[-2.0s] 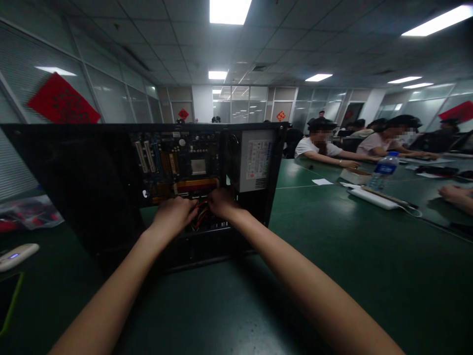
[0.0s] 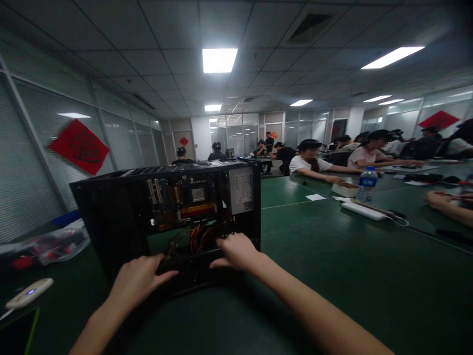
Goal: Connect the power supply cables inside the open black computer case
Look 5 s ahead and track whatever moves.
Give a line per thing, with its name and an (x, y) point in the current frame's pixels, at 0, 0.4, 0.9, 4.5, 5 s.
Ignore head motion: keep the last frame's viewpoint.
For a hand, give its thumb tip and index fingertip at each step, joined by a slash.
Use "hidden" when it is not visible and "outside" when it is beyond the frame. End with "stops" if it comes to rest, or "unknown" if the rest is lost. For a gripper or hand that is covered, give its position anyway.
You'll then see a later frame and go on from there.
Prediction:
open black computer case: (179, 227) (177, 227) (177, 225) (299, 206) (278, 214)
left hand: (174, 271)/(165, 267) (168, 275)/(165, 268) (169, 274)/(166, 267) (303, 242)/(305, 240) (267, 254)/(259, 248)
right hand: (208, 265)/(220, 251) (209, 264)/(224, 253) (214, 258)/(226, 250) (311, 211)/(313, 214) (287, 222)/(291, 233)

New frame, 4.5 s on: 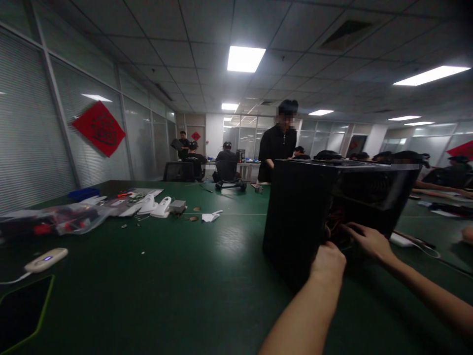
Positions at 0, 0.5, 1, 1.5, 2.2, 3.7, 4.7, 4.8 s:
open black computer case: (333, 217) (312, 222) (261, 226) (216, 228) (215, 224) (222, 221) stops
multicolored power supply cable bundle: (335, 221) (335, 221) (335, 221) (335, 221) (228, 238) (227, 246) (230, 237) (232, 236)
left hand: (335, 256)/(336, 255) (297, 263)/(286, 254) (234, 264)/(224, 260) (196, 265)/(184, 264) (192, 260)/(182, 266) (245, 243)/(242, 241) (239, 230)/(242, 200) (237, 227)/(243, 192)
right hand: (343, 224)/(342, 228) (317, 232)/(319, 244) (266, 244)/(268, 255) (229, 252)/(232, 262) (237, 248)/(239, 246) (237, 221)/(234, 230) (255, 204)/(256, 221) (259, 198)/(262, 217)

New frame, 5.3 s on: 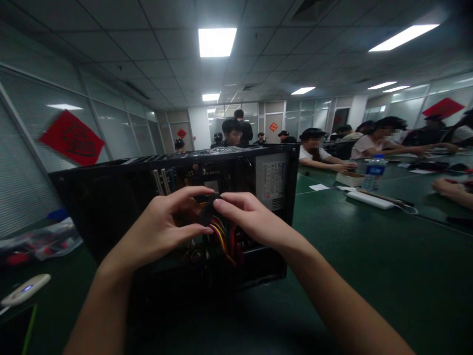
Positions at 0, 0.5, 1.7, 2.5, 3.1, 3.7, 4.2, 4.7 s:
multicolored power supply cable bundle: (222, 234) (209, 233) (212, 238) (217, 239) (224, 230) (217, 225) (224, 237) (213, 230)
left hand: (214, 233)/(213, 196) (205, 243)/(211, 209) (214, 247)/(215, 206) (212, 244)/(216, 212) (216, 236)/(222, 204) (204, 230)/(203, 196) (212, 233)/(212, 201) (201, 213)/(206, 210)
right hand: (212, 205)/(214, 220) (186, 244)/(196, 246) (207, 248)/(205, 244) (212, 243)/(209, 244) (216, 237)/(216, 243) (219, 197)/(212, 187) (218, 215)/(205, 210) (221, 216)/(214, 211)

